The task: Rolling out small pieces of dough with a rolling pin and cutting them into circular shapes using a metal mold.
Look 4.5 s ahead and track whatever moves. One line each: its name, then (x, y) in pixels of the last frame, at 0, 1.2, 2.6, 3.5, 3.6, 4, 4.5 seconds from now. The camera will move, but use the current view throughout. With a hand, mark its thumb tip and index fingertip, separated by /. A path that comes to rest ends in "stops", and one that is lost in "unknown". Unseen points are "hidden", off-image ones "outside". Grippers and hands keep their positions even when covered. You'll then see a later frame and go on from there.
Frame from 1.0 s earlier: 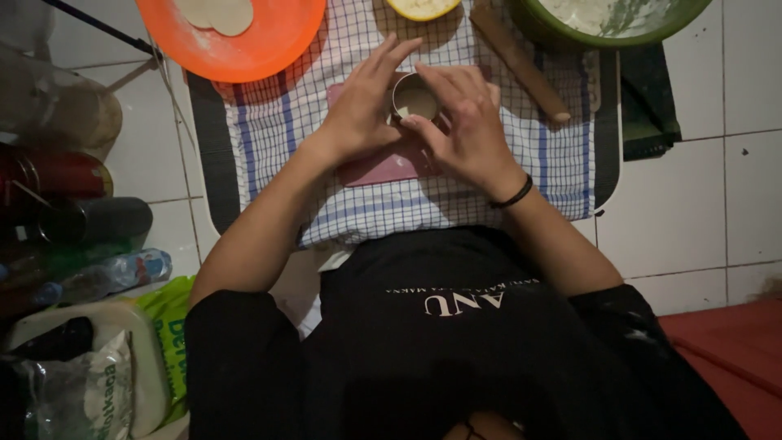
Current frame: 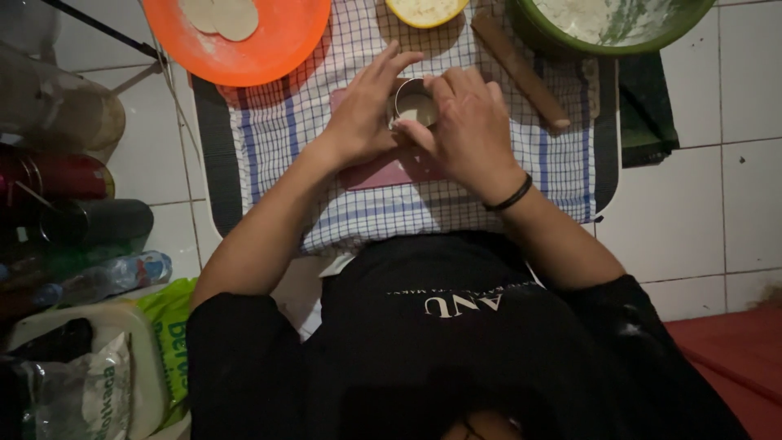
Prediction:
round metal ring mold: (415, 103) (417, 106) (414, 104) (419, 102) (421, 101) (366, 33) (367, 29)
left hand: (418, 136)/(420, 59) (425, 138)/(416, 55) (418, 134)/(418, 58) (432, 142)/(422, 58) (428, 137)/(420, 59) (385, 62)/(357, 32) (383, 56)/(354, 34)
right hand: (402, 125)/(425, 86) (410, 132)/(404, 76) (400, 125)/(413, 93) (453, 118)/(456, 92) (456, 116)/(458, 95) (447, 118)/(449, 102) (443, 121)/(448, 94)

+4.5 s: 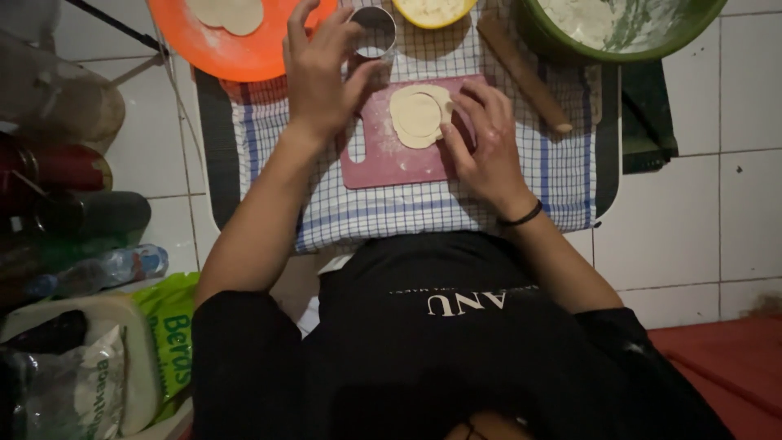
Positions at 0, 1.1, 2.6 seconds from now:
left hand: (387, 60)/(359, 37) (407, 91)/(413, 78) (419, 115)/(421, 80)
right hand: (445, 126)/(451, 99) (428, 132)/(431, 124) (428, 126)/(434, 118)

